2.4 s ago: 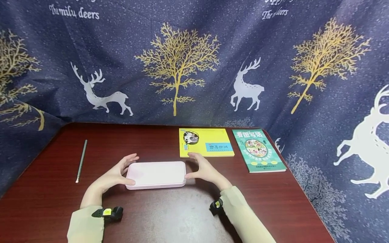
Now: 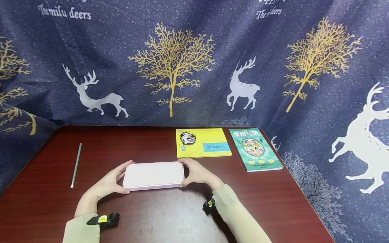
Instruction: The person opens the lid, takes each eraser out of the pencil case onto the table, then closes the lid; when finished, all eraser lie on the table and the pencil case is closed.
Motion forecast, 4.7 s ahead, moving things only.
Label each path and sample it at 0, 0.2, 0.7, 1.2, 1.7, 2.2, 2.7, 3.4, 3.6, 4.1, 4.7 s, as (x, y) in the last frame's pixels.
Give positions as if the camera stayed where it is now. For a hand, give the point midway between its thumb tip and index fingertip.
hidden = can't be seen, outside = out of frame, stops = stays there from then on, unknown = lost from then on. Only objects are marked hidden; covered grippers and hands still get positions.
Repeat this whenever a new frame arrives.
right hand: (178, 174) (178, 173) (178, 169) (178, 167) (180, 155) (179, 148) (179, 146) (180, 143) (181, 141) (167, 142) (142, 155)

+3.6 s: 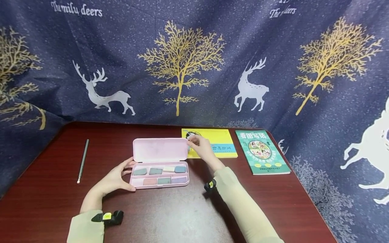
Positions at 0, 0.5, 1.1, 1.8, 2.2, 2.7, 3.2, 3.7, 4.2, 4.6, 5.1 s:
gray-green rounded eraser: (140, 171) (140, 171) (140, 171) (140, 171) (140, 171) (140, 171) (140, 171) (140, 171) (140, 172) (139, 172) (146, 161)
right hand: (187, 141) (173, 141) (148, 154) (140, 165) (139, 168) (139, 171) (140, 172) (138, 170) (138, 172) (137, 171) (144, 161)

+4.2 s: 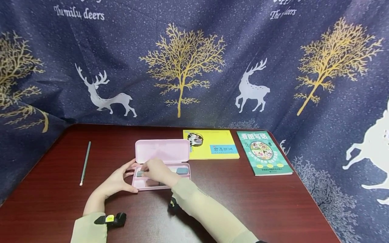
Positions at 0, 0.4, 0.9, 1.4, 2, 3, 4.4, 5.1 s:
gray-green rounded eraser: (142, 173) (141, 173) (148, 162) (172, 155) (194, 163) (197, 169) hidden (198, 168)
right hand: (140, 174) (139, 172) (146, 162) (171, 156) (193, 163) (195, 168) (184, 162) (158, 169)

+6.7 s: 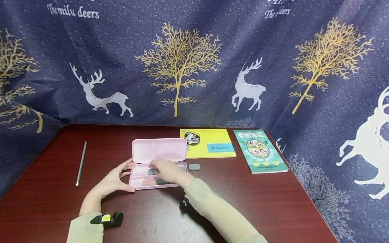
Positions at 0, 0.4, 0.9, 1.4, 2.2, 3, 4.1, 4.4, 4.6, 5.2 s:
gray-green rectangular eraser: (153, 172) (153, 172) (153, 172) (153, 172) (170, 161) (203, 161) (206, 166) stops
right hand: (151, 171) (151, 170) (151, 172) (151, 171) (168, 160) (201, 161) (202, 165) stops

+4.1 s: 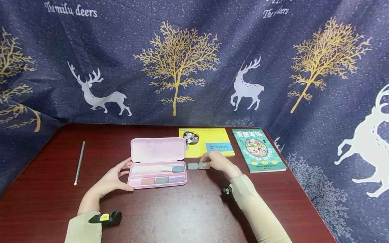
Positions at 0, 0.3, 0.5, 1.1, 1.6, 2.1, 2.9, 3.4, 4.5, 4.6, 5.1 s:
right hand: (201, 165) (201, 164) (201, 164) (201, 164) (198, 162) (182, 158) (160, 168) (161, 168) stops

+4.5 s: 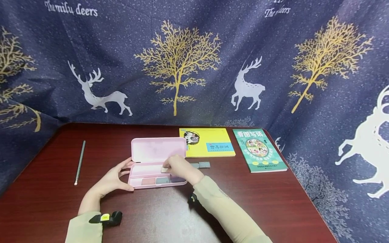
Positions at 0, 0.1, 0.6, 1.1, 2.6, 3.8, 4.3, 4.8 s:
cream white eraser: (165, 170) (165, 170) (165, 170) (166, 165) (213, 160) (215, 165) stops
right hand: (163, 170) (163, 170) (163, 170) (165, 165) (210, 160) (213, 165) stops

